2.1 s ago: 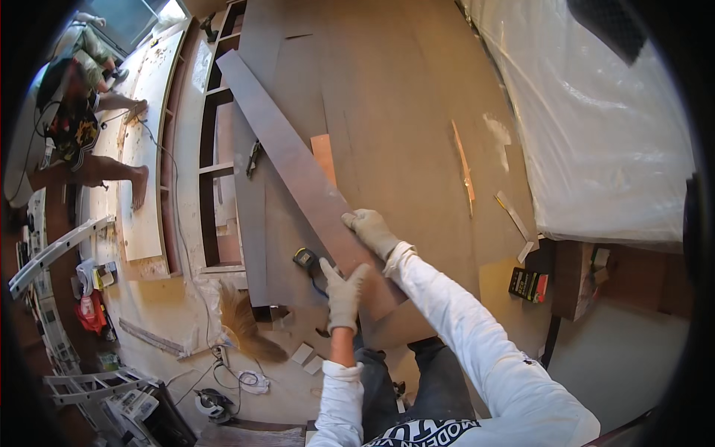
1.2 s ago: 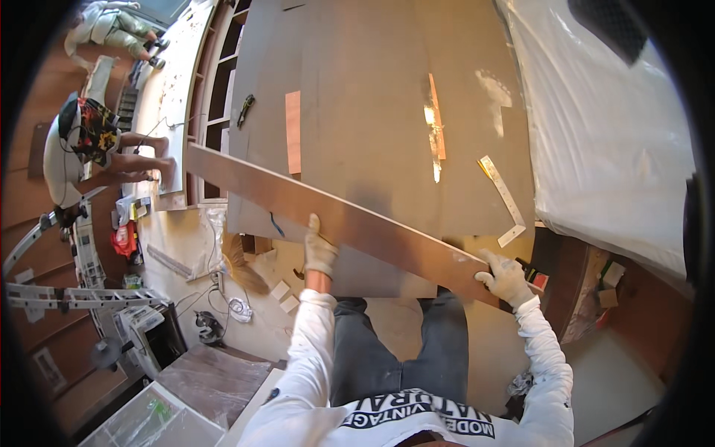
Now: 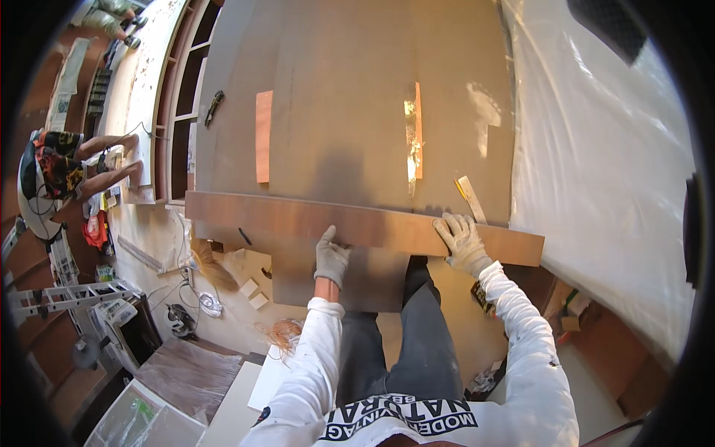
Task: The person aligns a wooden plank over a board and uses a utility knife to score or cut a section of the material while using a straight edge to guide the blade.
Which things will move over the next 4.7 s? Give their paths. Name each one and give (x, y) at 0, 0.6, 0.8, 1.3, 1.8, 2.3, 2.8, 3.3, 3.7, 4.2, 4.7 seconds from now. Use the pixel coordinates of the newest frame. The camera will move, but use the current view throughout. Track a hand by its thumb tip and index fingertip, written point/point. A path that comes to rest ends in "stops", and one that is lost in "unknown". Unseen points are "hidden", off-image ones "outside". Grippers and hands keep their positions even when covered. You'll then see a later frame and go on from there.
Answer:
long brown wooden plank: (364, 227) (363, 168) (358, 167) (359, 172) (353, 147) (364, 149) (364, 144) (362, 145) (385, 155) (363, 145) (361, 146)
left hand: (331, 227)/(333, 223) (339, 169)/(341, 168) (340, 181)/(338, 181) (313, 189)/(282, 187) (313, 162)/(284, 156) (308, 163)/(279, 157) (308, 162)/(279, 158) (304, 163)/(277, 156) (299, 166)/(271, 160) (309, 162)/(272, 160) (304, 167)/(276, 164)
right hand: (447, 258)/(438, 221) (445, 192)/(432, 159) (442, 191)/(429, 159) (437, 191)/(424, 158) (439, 168)/(424, 138) (428, 165)/(409, 137) (428, 155)/(413, 125) (425, 155)/(413, 124) (410, 151)/(401, 127) (421, 160)/(412, 128) (425, 158)/(414, 127)

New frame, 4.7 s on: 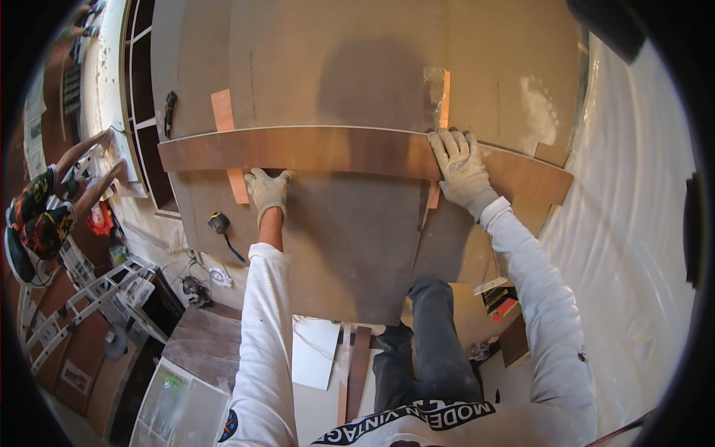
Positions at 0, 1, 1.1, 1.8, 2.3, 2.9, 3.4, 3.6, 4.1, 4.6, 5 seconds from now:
long brown wooden plank: (360, 151) (347, 145) (345, 145) (327, 147) (333, 151) (331, 151) (332, 154) (353, 152) stops
left hand: (289, 172)/(255, 169) (285, 167)/(255, 164) (282, 165)/(254, 163) (215, 159)/(218, 156) (218, 166)/(220, 163) (215, 165)/(219, 160) (204, 174)/(205, 177) (218, 166)/(216, 172) stops

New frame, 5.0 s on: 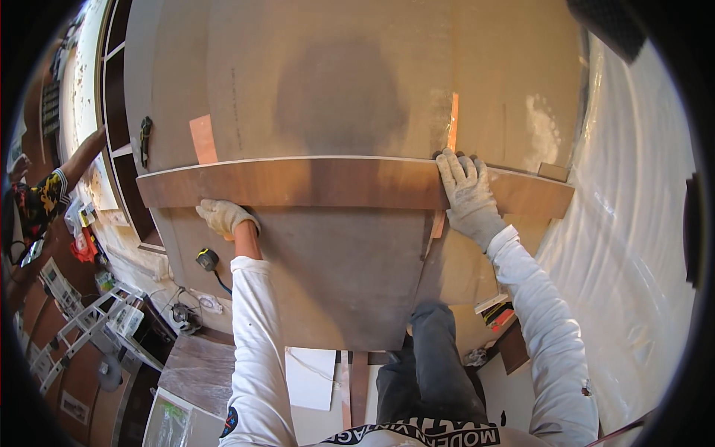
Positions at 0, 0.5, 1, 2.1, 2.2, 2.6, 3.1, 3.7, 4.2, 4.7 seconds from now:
long brown wooden plank: (346, 182) (342, 180) (333, 170) (347, 180) (348, 181) (336, 179) (338, 168) (350, 166) (351, 172) (323, 149)
left hand: (202, 199)/(203, 203) (203, 200)/(201, 204) (205, 197)/(204, 202) (247, 173)/(235, 187) (249, 174)/(237, 188) (252, 173)/(237, 189) (254, 168)/(236, 183) (255, 163)/(245, 177) (246, 173)/(235, 181) (258, 163)/(240, 176)
right hand: (448, 201)/(443, 156) (449, 198)/(444, 155) (420, 189)/(408, 155) (433, 208)/(435, 154) (436, 208)/(436, 154) (439, 204)/(433, 152) (440, 199)/(433, 149) (448, 189)/(441, 150) (438, 276)/(456, 250) (453, 301)/(469, 282)

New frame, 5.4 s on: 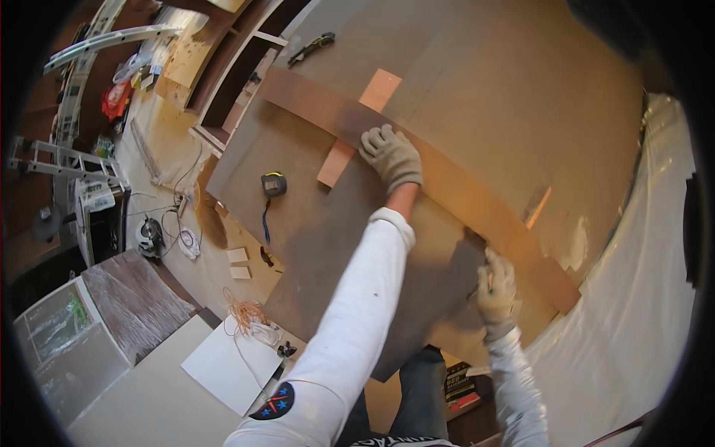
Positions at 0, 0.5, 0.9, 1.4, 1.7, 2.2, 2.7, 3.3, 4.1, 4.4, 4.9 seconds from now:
black and yellow utility knife: (312, 48) (312, 48) (311, 56) (405, 66) (443, 95) (444, 89) (534, 249) (544, 231) (399, 130) (398, 129) (419, 145)
left hand: (400, 134)/(390, 126) (405, 145)/(398, 131) (403, 145)/(385, 135) (401, 149)/(393, 135) (397, 146)/(391, 132) (390, 144)/(384, 132) (392, 131)/(373, 121) (407, 149)/(377, 145) (418, 167)/(385, 149) (415, 166)/(383, 146) (416, 160)/(385, 148)
right hand: (484, 268)/(489, 251) (334, 59)/(322, 38) (328, 57)/(325, 55) (412, 71)/(407, 69) (465, 107)/(467, 86) (448, 107)/(447, 91) (543, 258)/(530, 250) (546, 235)/(534, 233) (406, 138)/(409, 136) (404, 140)/(408, 139) (426, 151)/(431, 150)

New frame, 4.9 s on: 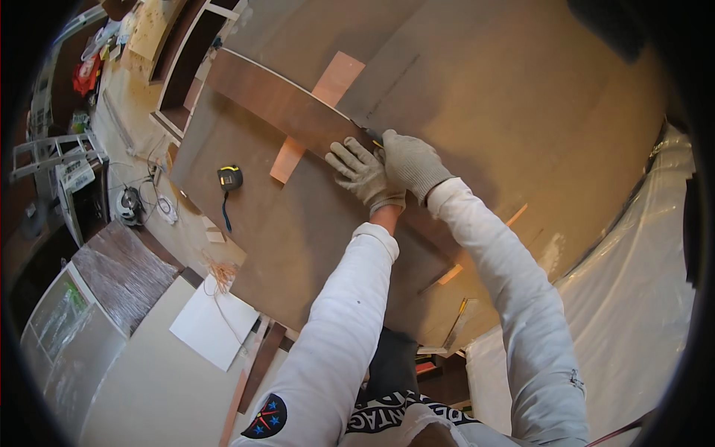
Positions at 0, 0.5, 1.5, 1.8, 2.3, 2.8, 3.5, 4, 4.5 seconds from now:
black and yellow utility knife: (378, 143) (447, 204) (391, 136) (357, 124) (421, 181) (500, 261) (352, 122) (421, 179) (499, 287)
left hand: (378, 152)/(343, 138) (373, 147)/(342, 138) (380, 153)/(343, 140) (384, 160)/(347, 138) (371, 147)/(340, 139) (367, 143)/(334, 135) (386, 159)/(351, 134) (367, 147)/(337, 138) (364, 139)/(335, 131)
right hand: (384, 151)/(392, 148) (463, 215)/(463, 212) (400, 149)/(405, 142) (363, 138)/(371, 133) (436, 191)/(438, 189) (508, 268)/(511, 267) (361, 137)/(360, 118) (432, 192)/(436, 189) (500, 297)/(506, 287)

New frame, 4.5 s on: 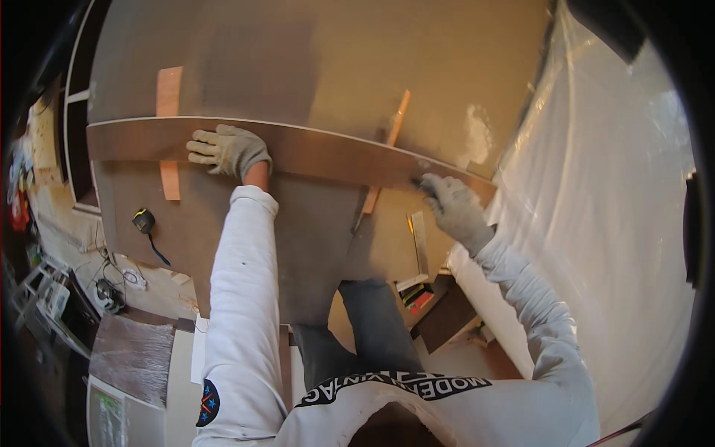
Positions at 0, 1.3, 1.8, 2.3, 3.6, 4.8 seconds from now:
long brown wooden plank: (284, 148) (299, 57) (298, 63) (296, 63) (307, 86) (294, 45)
black and yellow utility knife: (429, 188) (395, 246) stops
grey-brown laminate sheet piece: (280, 231) (273, 194) (277, 190) (271, 216) (253, 292) (244, 298)
left hand: (219, 125)/(194, 134) (267, 301)/(249, 309) (270, 311)/(272, 306) (279, 358)/(270, 347) (276, 429)/(270, 419) (271, 412)/(268, 403)
right hand: (430, 197)/(432, 184) (315, 107)/(303, 66) (328, 112)/(302, 73) (324, 100)/(301, 75) (410, 146)/(426, 118) (421, 87)/(414, 82)

